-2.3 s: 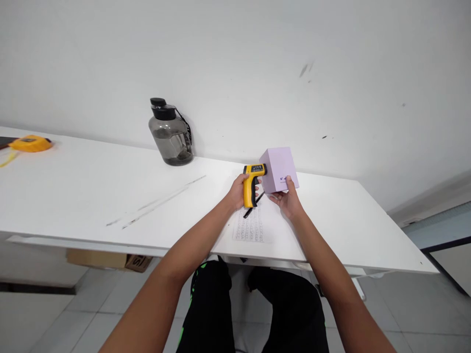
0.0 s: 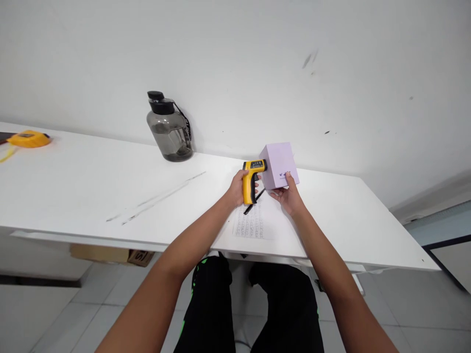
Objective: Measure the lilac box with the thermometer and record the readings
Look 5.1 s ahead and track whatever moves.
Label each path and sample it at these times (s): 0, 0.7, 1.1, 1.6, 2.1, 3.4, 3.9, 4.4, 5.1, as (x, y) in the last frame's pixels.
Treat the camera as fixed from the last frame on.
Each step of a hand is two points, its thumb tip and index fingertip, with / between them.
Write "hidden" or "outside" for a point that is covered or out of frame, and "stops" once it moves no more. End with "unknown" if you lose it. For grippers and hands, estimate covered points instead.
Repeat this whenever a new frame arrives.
yellow infrared thermometer: (251, 176) (246, 161) (244, 163) (246, 162) stops
lilac box: (279, 165) (297, 168) (297, 172) stops
black pen: (255, 202) (255, 202) (255, 202) (255, 202) (251, 200) (284, 195) stops
left hand: (249, 171)/(257, 172) (251, 170)/(241, 162) (251, 172)/(241, 161) (252, 171)/(247, 171) stops
right hand: (287, 172)/(280, 175) (291, 177)/(313, 170) (288, 179)/(308, 171) (284, 181)/(300, 168) (257, 202)/(254, 204) (265, 189)/(267, 201) stops

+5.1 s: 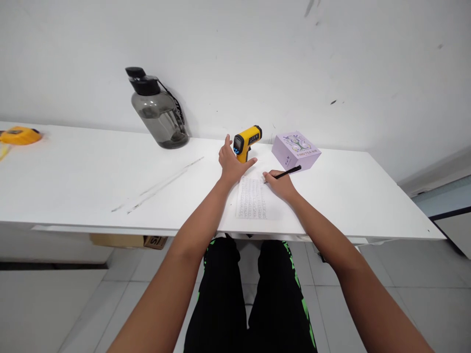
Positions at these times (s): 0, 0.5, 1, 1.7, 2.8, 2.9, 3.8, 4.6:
yellow infrared thermometer: (246, 141) (245, 141) (244, 141) (243, 142) (238, 138) (240, 140) (250, 149) (250, 151)
lilac box: (296, 151) (296, 151) (296, 151) (296, 151) (295, 139) (295, 138) (284, 139) (282, 140)
black pen: (284, 174) (284, 172) (284, 172) (265, 189) stops
right hand: (264, 173)/(267, 182) (265, 172)/(269, 183) (266, 173)/(271, 183) (269, 177)/(261, 171) (302, 148)/(308, 148) (309, 147)/(300, 147) (295, 150)/(286, 143) (293, 151)/(283, 148)

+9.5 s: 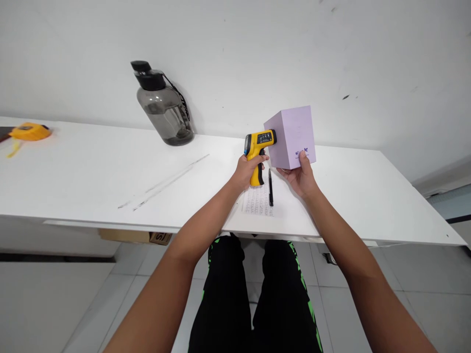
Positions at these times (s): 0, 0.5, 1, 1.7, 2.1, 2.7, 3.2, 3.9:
yellow infrared thermometer: (257, 148) (257, 149) (257, 149) (257, 148) (256, 147) (251, 143) (244, 145) (244, 152)
lilac box: (291, 137) (291, 138) (291, 138) (292, 137) (294, 135) (291, 144) (295, 147) (296, 146)
left hand: (268, 157)/(264, 155) (268, 157)/(264, 155) (268, 157)/(264, 155) (268, 157)/(265, 155) (266, 154)/(264, 151) (262, 151)/(256, 148) (241, 155)/(241, 150) (252, 158)/(238, 154)
right hand: (302, 150)/(293, 143) (302, 150)/(292, 145) (303, 149)/(292, 145) (302, 150)/(293, 144) (296, 153)/(308, 143) (281, 163)/(304, 143) (286, 162)/(309, 145) (286, 159)/(314, 141)

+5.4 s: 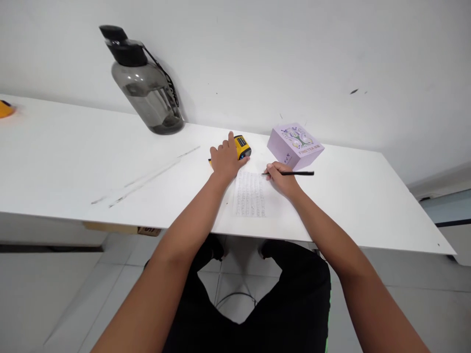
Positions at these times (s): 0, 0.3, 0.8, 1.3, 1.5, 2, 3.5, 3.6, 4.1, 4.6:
black pen: (289, 174) (288, 169) (287, 169) (288, 167) (287, 167) (288, 167) (289, 166) (290, 167) (290, 172) (273, 181)
left hand: (247, 157)/(231, 132) (248, 157)/(234, 136) (248, 157)/(236, 148) stops
right hand: (266, 165)/(265, 174) (265, 167)/(266, 178) (264, 169)/(266, 179) (266, 167)/(269, 178) (265, 168)/(270, 179) (266, 166)/(269, 178) (267, 168)/(272, 178) (267, 169)/(273, 179) (269, 160)/(267, 168) (270, 169)/(263, 163)

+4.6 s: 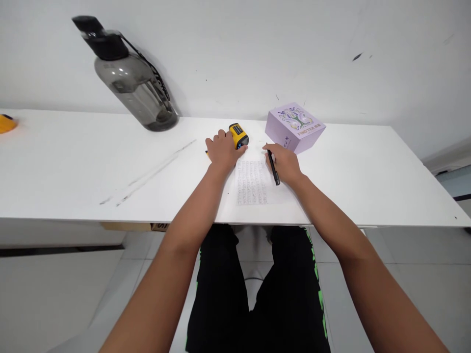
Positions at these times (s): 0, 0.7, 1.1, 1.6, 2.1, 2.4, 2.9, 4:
black pen: (273, 167) (253, 171) (249, 169) (248, 165) (250, 162) stops
right hand: (268, 154)/(261, 149) (266, 158)/(258, 153) (266, 156)/(258, 157) (254, 162)/(255, 161) (256, 160)/(260, 161) (256, 161)/(260, 161) (256, 161)/(258, 162) (256, 160)/(257, 158)

